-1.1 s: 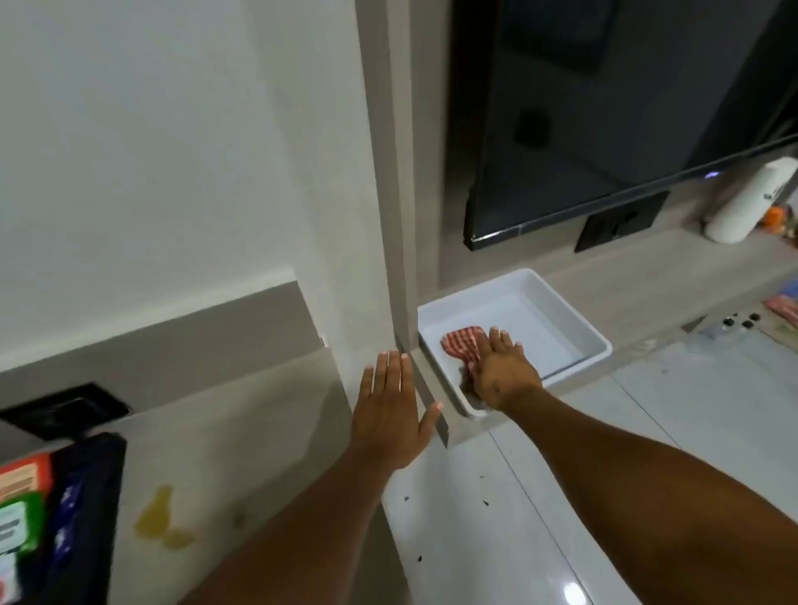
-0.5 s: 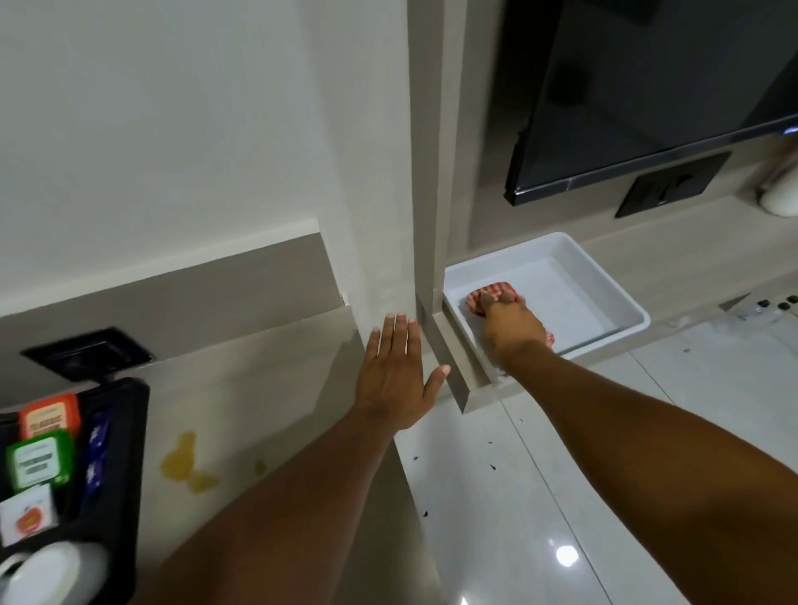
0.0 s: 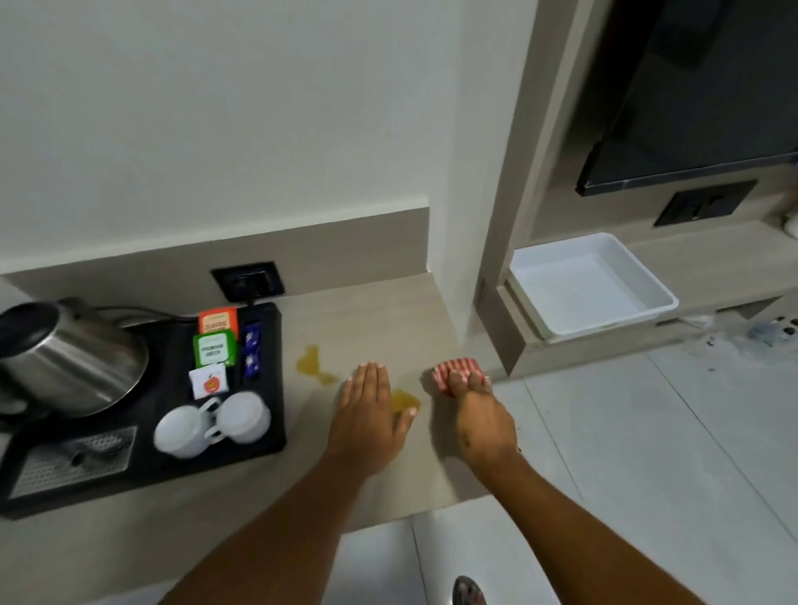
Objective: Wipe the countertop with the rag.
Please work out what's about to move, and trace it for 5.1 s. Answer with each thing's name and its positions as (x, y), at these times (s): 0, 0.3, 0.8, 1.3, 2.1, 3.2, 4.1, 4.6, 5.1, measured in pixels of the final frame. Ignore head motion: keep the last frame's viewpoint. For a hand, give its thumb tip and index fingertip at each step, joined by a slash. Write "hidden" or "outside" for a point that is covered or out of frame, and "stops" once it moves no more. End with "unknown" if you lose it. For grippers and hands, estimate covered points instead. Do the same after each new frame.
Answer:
red and white checkered rag: (461, 379) (441, 431) (412, 368) (392, 323) (349, 321) (316, 379) (432, 426) (445, 448) (410, 429)
left hand: (411, 408)/(380, 365) (336, 487)/(309, 441) (337, 486)/(311, 437) (340, 490)/(314, 436) (338, 489)/(312, 433) (336, 487)/(309, 435) stops
right hand: (456, 396)/(456, 374) (421, 458)/(431, 415) (379, 374)/(405, 349) (363, 331)/(383, 309) (330, 334)/(334, 314) (305, 393)/(288, 381) (417, 438)/(415, 406) (428, 463)/(432, 427) (392, 449)/(391, 415)

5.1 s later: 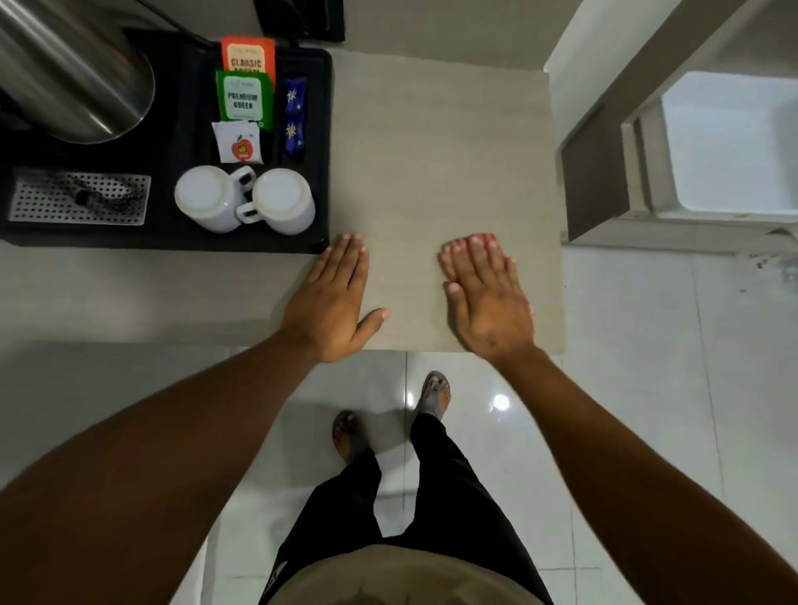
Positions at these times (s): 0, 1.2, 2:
red and white checkered rag: (480, 268) (405, 179) (447, 295)
right hand: (456, 284)/(460, 247) (386, 195)/(375, 158) (425, 313)/(422, 270)

